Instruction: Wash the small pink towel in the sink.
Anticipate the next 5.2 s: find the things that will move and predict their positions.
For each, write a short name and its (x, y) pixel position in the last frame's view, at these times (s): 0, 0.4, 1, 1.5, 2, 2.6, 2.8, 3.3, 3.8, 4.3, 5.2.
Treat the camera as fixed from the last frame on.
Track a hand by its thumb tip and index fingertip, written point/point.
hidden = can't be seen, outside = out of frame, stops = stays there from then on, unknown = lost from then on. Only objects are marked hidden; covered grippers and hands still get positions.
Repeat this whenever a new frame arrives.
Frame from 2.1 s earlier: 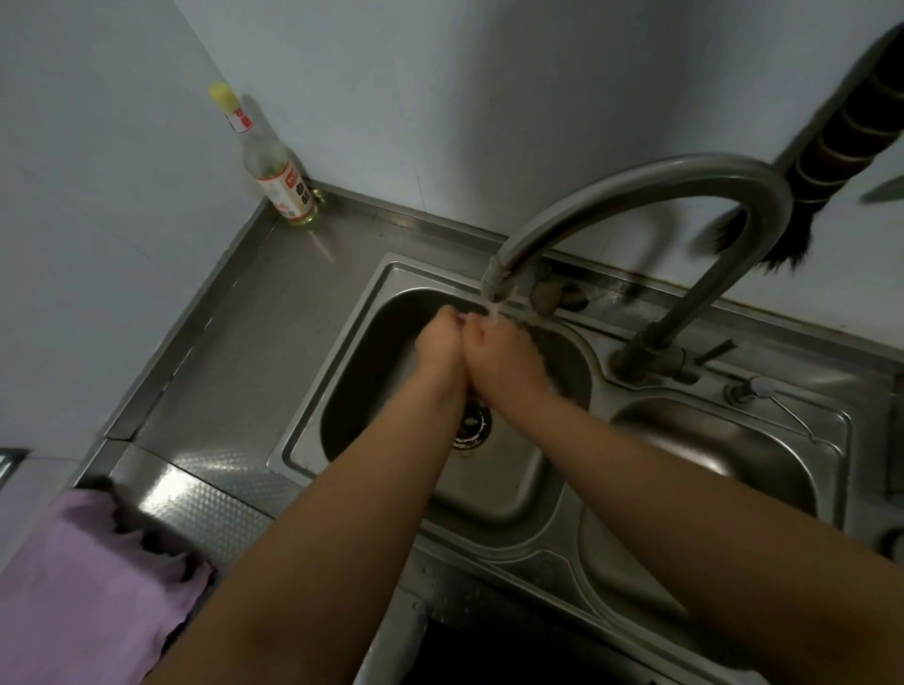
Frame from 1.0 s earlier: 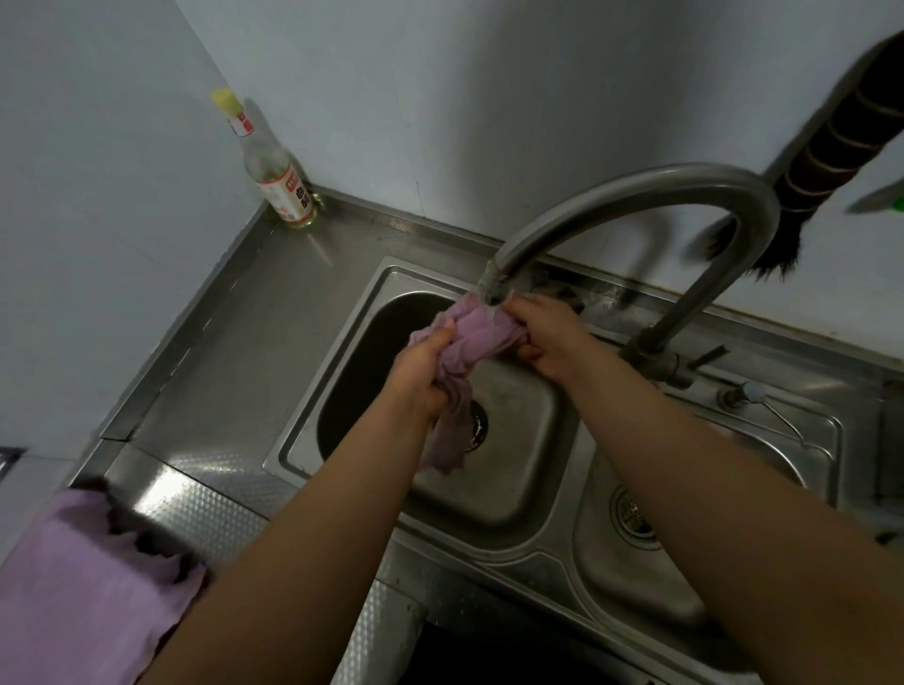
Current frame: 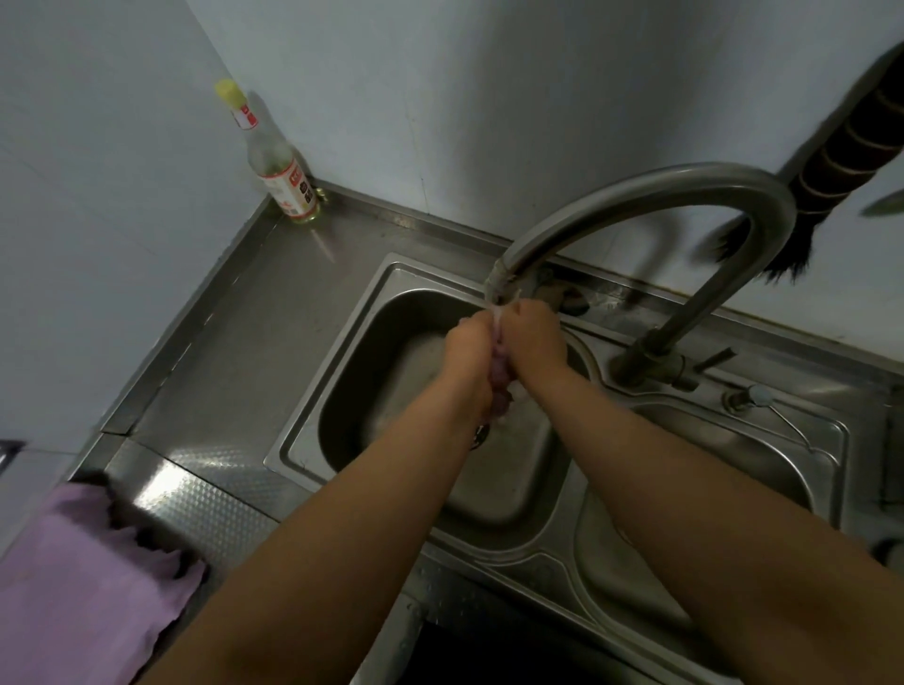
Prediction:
small pink towel: (499, 373) (481, 366) (476, 388) (500, 361) (482, 353) (498, 369) (482, 364) (493, 368) (490, 416) (490, 425) (496, 342)
left hand: (493, 318)/(499, 342) (444, 290)/(505, 335) (477, 311)/(497, 340) (492, 315)/(509, 333) (467, 336)/(472, 327) (484, 315)/(477, 344) (492, 299)/(486, 334) (454, 319)/(475, 344) (471, 310)/(493, 331) (476, 327)/(491, 340) (444, 311)/(444, 327)
right hand: (506, 298)/(497, 326) (510, 303)/(498, 328) (470, 304)/(469, 346) (500, 318)/(486, 343) (491, 327)/(478, 318) (479, 338)/(496, 329) (484, 354)/(509, 356) (518, 277)/(497, 314) (483, 308)/(476, 344) (473, 325)/(468, 365) (519, 290)/(494, 315)

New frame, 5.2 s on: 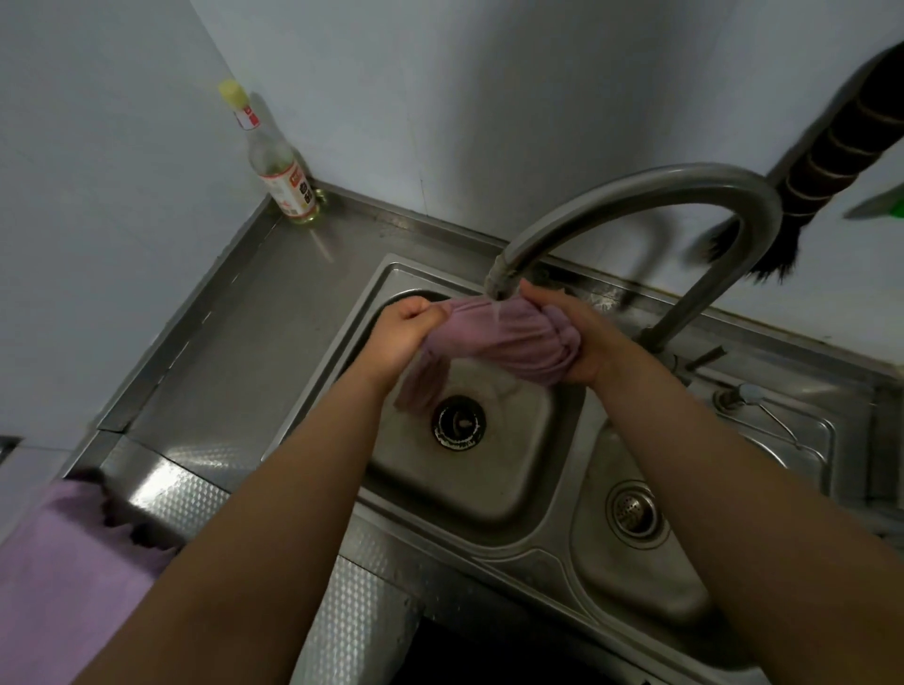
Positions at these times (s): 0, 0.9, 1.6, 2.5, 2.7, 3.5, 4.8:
small pink towel: (494, 339) (497, 395) (478, 365) (482, 363) (503, 380) (480, 367) (490, 356)
left hand: (444, 309)/(443, 324) (488, 308)/(506, 324) (479, 318)/(473, 330) (446, 292)/(473, 321) (484, 307)/(508, 344) (464, 287)/(499, 320) (447, 308)/(471, 319)
right hand: (517, 288)/(493, 312) (495, 303)/(487, 333) (487, 355)/(515, 370) (483, 303)/(463, 328) (490, 300)/(490, 328) (484, 321)/(482, 341) (506, 284)/(491, 299)

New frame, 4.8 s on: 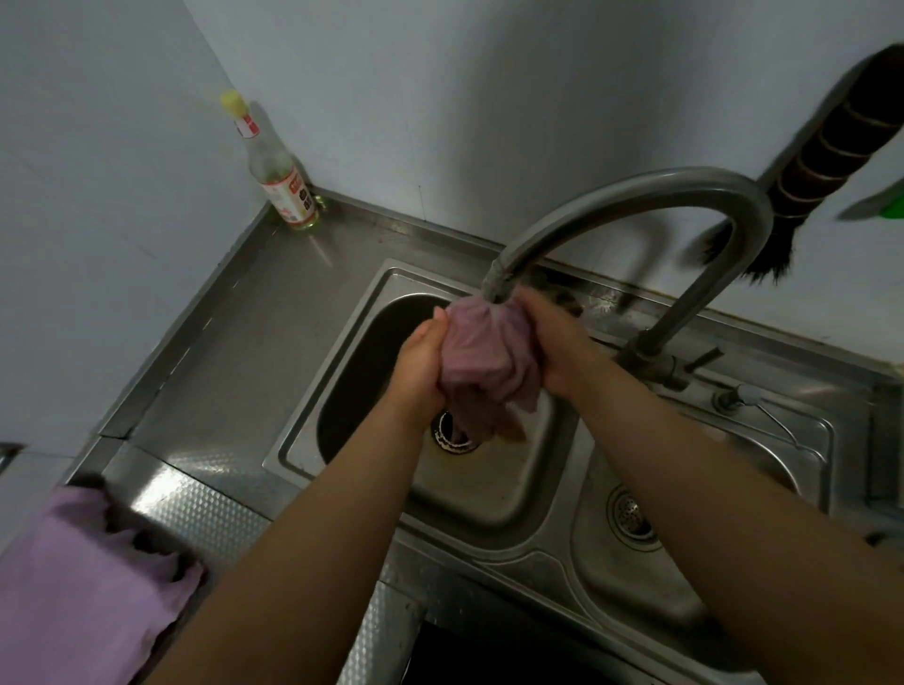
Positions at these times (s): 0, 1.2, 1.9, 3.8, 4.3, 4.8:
small pink towel: (489, 359) (491, 369) (495, 420) (497, 400) (488, 380) (483, 359)
left hand: (445, 311)/(470, 323) (453, 341)/(481, 347) (459, 315)/(492, 334) (474, 306)/(499, 320) (479, 307)/(513, 323) (458, 344)/(466, 352)
right hand: (504, 288)/(489, 302) (519, 294)/(496, 310) (473, 314)/(473, 349) (477, 294)/(481, 326) (479, 295)/(479, 326) (487, 301)/(498, 342)

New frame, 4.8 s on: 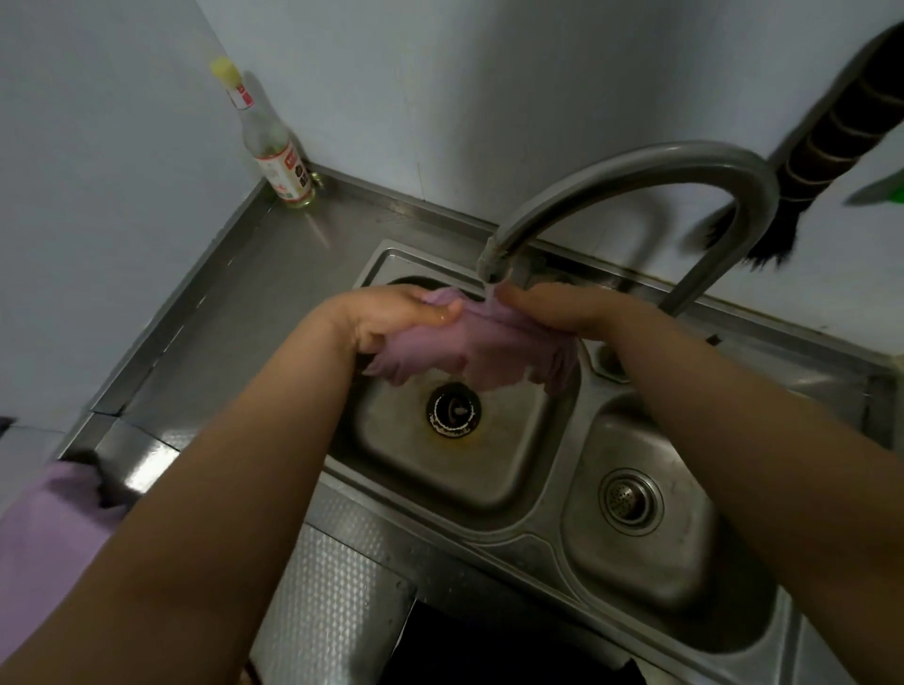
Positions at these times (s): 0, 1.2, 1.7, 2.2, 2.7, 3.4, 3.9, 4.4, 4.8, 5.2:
small pink towel: (477, 342) (454, 292) (470, 345) (478, 325) (479, 317) (491, 377) (482, 353) (485, 326) (496, 361) (503, 381)
left hand: (452, 325)/(461, 334) (437, 263)/(468, 278) (452, 256)/(490, 279) (471, 301)/(484, 312) (430, 234)/(437, 248) (479, 276)/(509, 299) (490, 301)/(512, 330) (462, 310)/(446, 342) (491, 295)/(506, 310) (494, 295)/(507, 312)
right hand: (483, 282)/(493, 325) (443, 285)/(448, 336) (468, 277)/(461, 305) (491, 289)/(488, 293) (504, 309)/(485, 320) (478, 269)/(478, 305) (503, 272)/(470, 297) (504, 282)/(489, 294) (494, 275)/(490, 309) (499, 289)/(491, 323)

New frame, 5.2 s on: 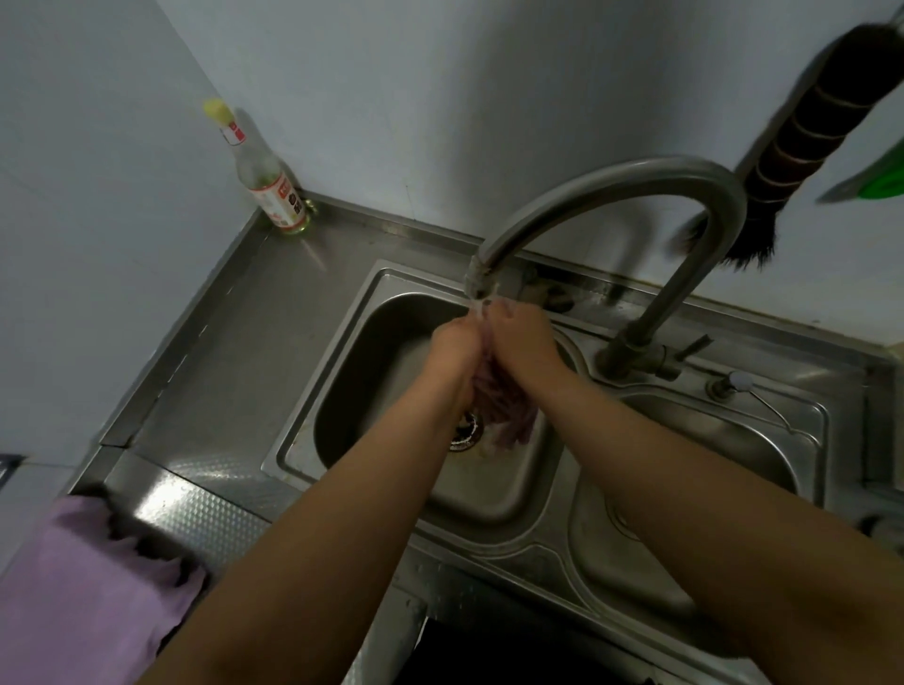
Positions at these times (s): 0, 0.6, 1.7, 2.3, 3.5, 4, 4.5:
small pink towel: (499, 393) (481, 380) (494, 400) (488, 374) (485, 360) (506, 357) (490, 360)
left hand: (485, 309)/(499, 325) (478, 327)/(488, 341) (473, 300)/(496, 316) (465, 296)/(508, 333) (444, 258)/(492, 307) (465, 313)/(506, 367) (424, 311)/(445, 330)
right hand: (489, 303)/(483, 336) (461, 344)/(483, 360) (487, 299)/(477, 326) (508, 301)/(503, 339) (503, 282)/(468, 313) (507, 280)/(484, 283) (534, 274)/(513, 270)

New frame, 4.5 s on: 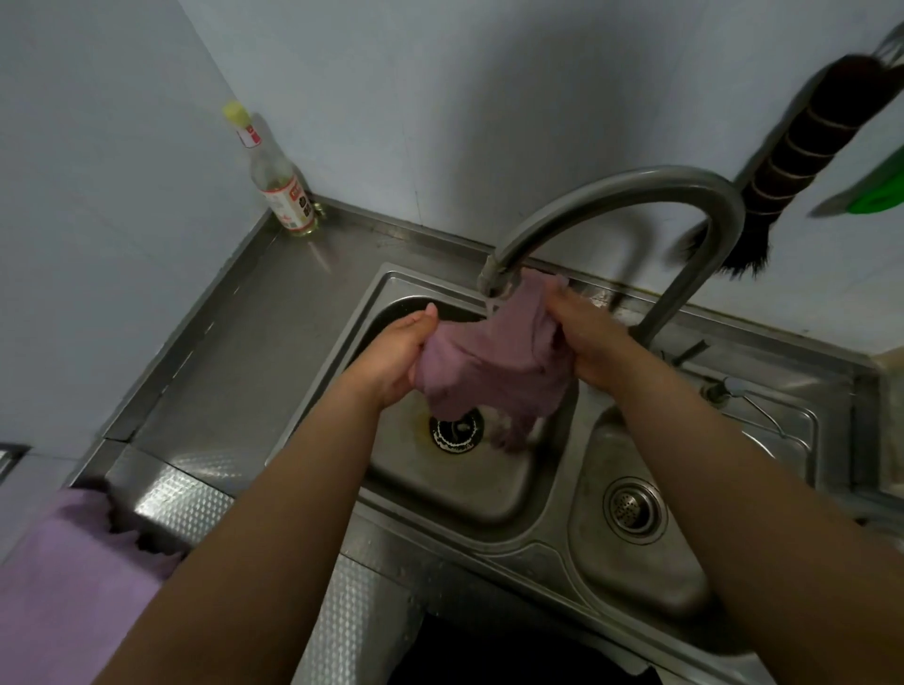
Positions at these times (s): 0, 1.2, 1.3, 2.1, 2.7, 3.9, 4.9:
small pink towel: (497, 359) (495, 401) (503, 396) (485, 403) (473, 372) (463, 341) (464, 384)
left hand: (435, 311)/(455, 329) (476, 298)/(500, 306) (484, 300)/(517, 309) (502, 264)/(476, 317) (446, 322)/(463, 336) (416, 294)/(447, 297) (504, 372)/(518, 338)
right hand: (543, 276)/(521, 273) (479, 295)/(468, 327) (500, 288)/(485, 315) (436, 378)/(438, 382) (470, 316)/(467, 339) (464, 388)/(469, 376) (486, 412)/(469, 379)

